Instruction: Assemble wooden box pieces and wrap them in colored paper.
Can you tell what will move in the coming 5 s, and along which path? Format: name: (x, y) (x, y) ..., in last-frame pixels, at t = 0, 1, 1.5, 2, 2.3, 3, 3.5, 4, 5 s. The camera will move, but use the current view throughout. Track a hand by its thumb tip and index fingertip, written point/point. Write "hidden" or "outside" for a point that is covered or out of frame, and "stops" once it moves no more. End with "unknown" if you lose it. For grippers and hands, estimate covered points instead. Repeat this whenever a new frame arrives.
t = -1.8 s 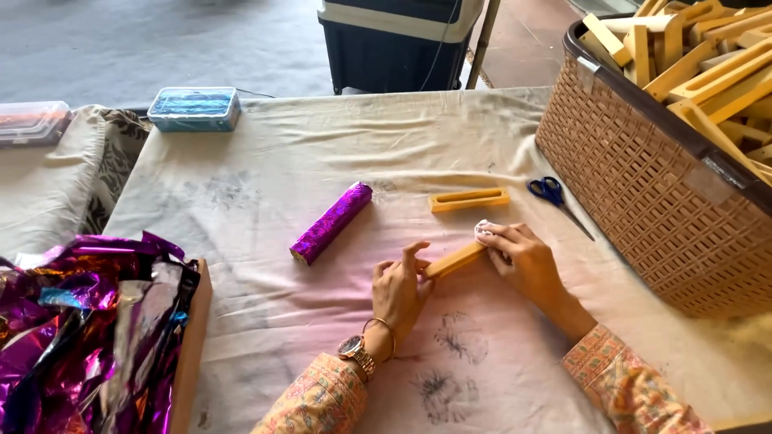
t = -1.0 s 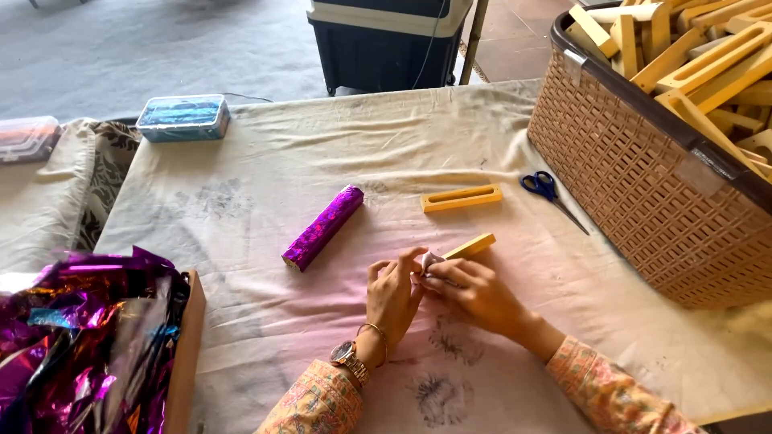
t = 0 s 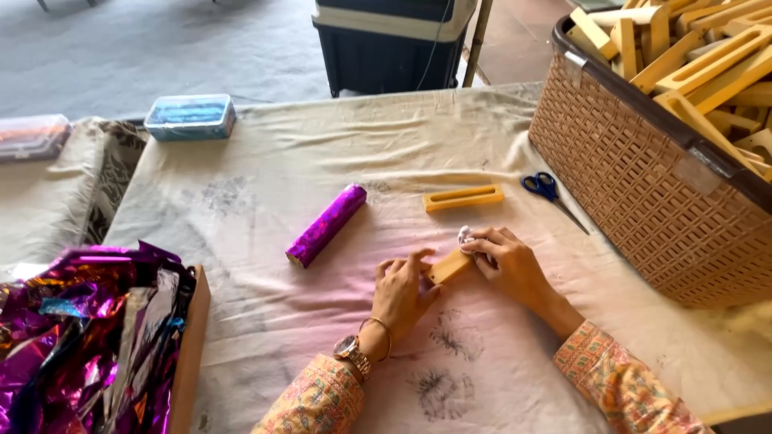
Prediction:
wooden box half with groove: (461, 258) (464, 252) (464, 255) (464, 255) (463, 257) (460, 256) (459, 255) (454, 254) (389, 214)
small white cloth: (466, 236) (430, 265) (444, 251) (443, 251) (443, 253) (459, 238) (481, 224) (476, 226) (483, 205)
left hand: (442, 288)/(429, 249) (443, 288)/(429, 246) (442, 289)/(430, 247) (442, 288)/(430, 247) (442, 290)/(430, 249) (442, 288)/(425, 246) (448, 282)/(424, 264) (421, 276)/(413, 242) (350, 213)/(356, 209)
right hand: (475, 255)/(466, 246) (447, 291)/(428, 279) (458, 277)/(446, 264) (459, 275)/(446, 264) (457, 273)/(445, 264) (467, 272)/(451, 257) (487, 242)/(478, 229) (477, 254)/(467, 242) (464, 204)/(472, 184)

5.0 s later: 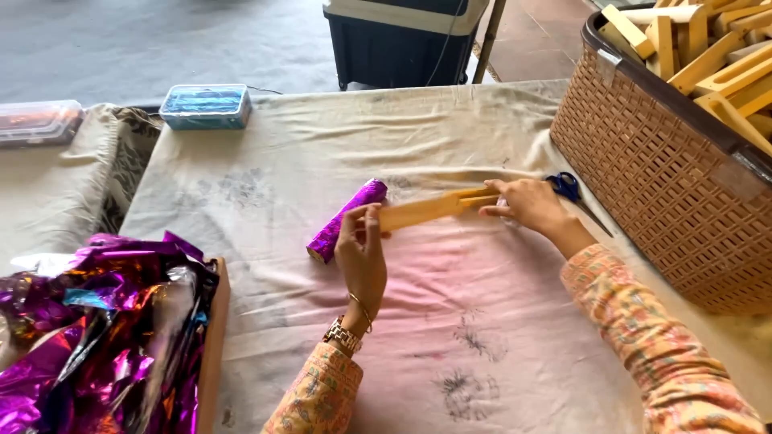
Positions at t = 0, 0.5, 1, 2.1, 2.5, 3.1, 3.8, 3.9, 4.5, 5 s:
wooden box half with groove: (413, 212) (441, 234) stops
wooden box half with groove: (485, 198) (506, 199) (479, 274) (474, 260) (473, 260) (475, 253) (474, 258) (473, 257) (479, 252) (481, 253)
small white cloth: (503, 205) (506, 230) (510, 260) (494, 239) (491, 239) (465, 249) (484, 238) (484, 236) (449, 270) (464, 262)
left hand: (372, 210)/(378, 207) (405, 246)/(404, 230) (464, 302)/(460, 276) (458, 288)/(442, 260) (458, 287)/(441, 258) (458, 285)/(441, 257) (458, 284)/(440, 255) (459, 285)/(440, 256) (454, 284)/(437, 256) (458, 287)/(447, 255)
right hand: (484, 203)/(492, 183) (517, 209)/(517, 188) (499, 273)/(486, 254) (496, 256)/(490, 248) (496, 254)/(486, 247) (479, 263)/(468, 251) (494, 248)/(479, 236) (495, 249)/(480, 235) (468, 278)/(455, 268) (478, 276)/(466, 268)

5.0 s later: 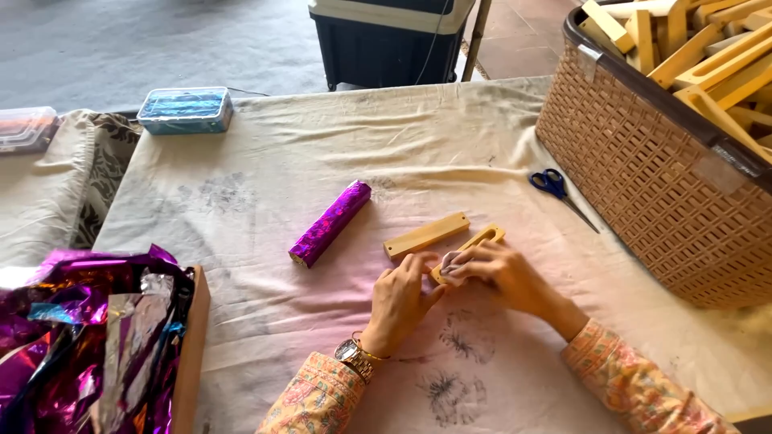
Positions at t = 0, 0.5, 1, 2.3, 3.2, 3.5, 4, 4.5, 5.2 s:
wooden box half with groove: (468, 254) (467, 255) (468, 255) (451, 252) (455, 253) (457, 250) (454, 254) (463, 259) (460, 249)
small white cloth: (451, 264) (448, 253) (458, 256) (470, 228) (479, 227) (440, 253) (462, 236) (445, 260) (435, 260)
left hand: (447, 289)/(434, 257) (446, 290)/(435, 268) (445, 288)/(432, 265) (437, 282)/(419, 254) (436, 281)/(421, 254) (433, 281)/(415, 248) (431, 280)/(418, 244) (442, 288)/(417, 242) (437, 282)/(419, 252)
right hand: (466, 278)/(453, 270) (464, 276)/(448, 266) (475, 277)/(464, 272) (478, 250)/(462, 231) (487, 248)/(474, 230) (459, 273)/(436, 261) (473, 257)/(458, 246) (454, 284)/(443, 266) (456, 282)/(432, 273)

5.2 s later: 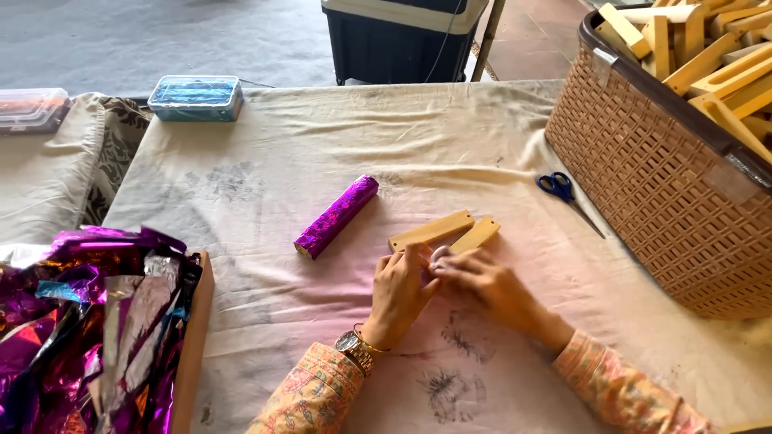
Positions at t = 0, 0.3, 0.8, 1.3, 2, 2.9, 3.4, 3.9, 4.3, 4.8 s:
small white cloth: (440, 257) (475, 230) (461, 243) (444, 256) (493, 225) (449, 243) (456, 243) (473, 232) (454, 252) (439, 259)
left hand: (441, 279)/(425, 248) (447, 281)/(425, 249) (442, 280)/(423, 249) (438, 280)/(423, 249) (444, 281)/(430, 261) (433, 276)/(429, 255) (424, 267)/(423, 247) (427, 272)/(421, 242) (453, 289)/(433, 252) (444, 282)/(427, 241)
right hand: (460, 279)/(436, 269) (483, 250)/(469, 236) (475, 265)/(457, 249) (460, 278)/(438, 270) (497, 243)/(486, 229) (467, 270)/(447, 257) (473, 265)/(452, 251) (486, 253)/(469, 242) (460, 282)/(447, 265) (454, 282)/(435, 271)

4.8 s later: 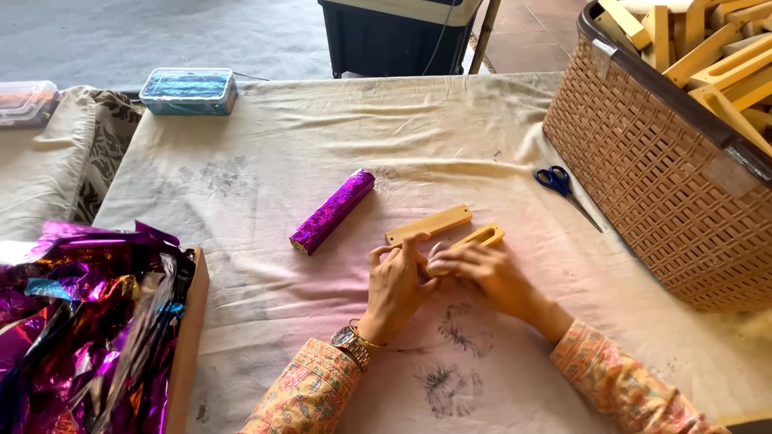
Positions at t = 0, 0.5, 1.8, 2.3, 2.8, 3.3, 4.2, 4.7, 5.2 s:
wooden box half with groove: (428, 225) (428, 225) (465, 243) (462, 237) (456, 238) (454, 234) (438, 235) stops
wooden box half with groove: (464, 251) (465, 256) (465, 254) (461, 248) (456, 250) (454, 246) (439, 247) stops
small white cloth: (438, 253) (541, 215) (557, 217) (557, 217) (557, 217) (557, 217) hidden hidden hidden
left hand: (443, 276)/(425, 235) (421, 250)/(420, 234) (429, 267)/(426, 245) (421, 252)/(403, 230) (410, 251)/(394, 228) (408, 247)/(388, 222) (313, 316)/(289, 276) (30, 336)/outside outside
right hand: (453, 277)/(433, 265) (529, 226)/(524, 203) (497, 255)/(491, 224) (494, 251)/(492, 223) (492, 255)/(486, 228) (493, 250)/(490, 221) (477, 263)/(492, 223) (236, 366)/(201, 351) (63, 363)/(32, 337)

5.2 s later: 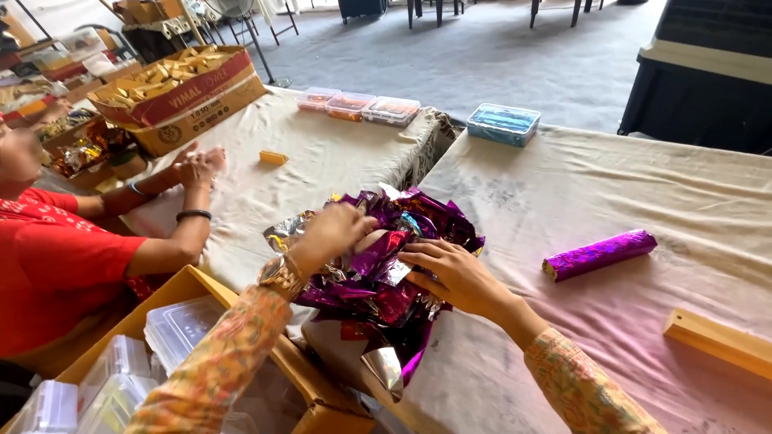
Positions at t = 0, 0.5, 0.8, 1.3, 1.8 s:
purple and silver foil sheet: (396, 265) (396, 266) (407, 257) (429, 244) (438, 246)
pale rounded stone: (368, 240) (376, 239) (369, 233) (385, 222) (389, 229)
left hand: (376, 223)/(356, 236) (383, 250)/(375, 236) (374, 222)/(373, 227) (381, 202)/(382, 203) (396, 215)/(382, 207)
right hand: (408, 277)/(398, 255) (396, 253)/(395, 240) (415, 241)/(420, 237) (458, 228)/(454, 225) (485, 232)/(479, 228)

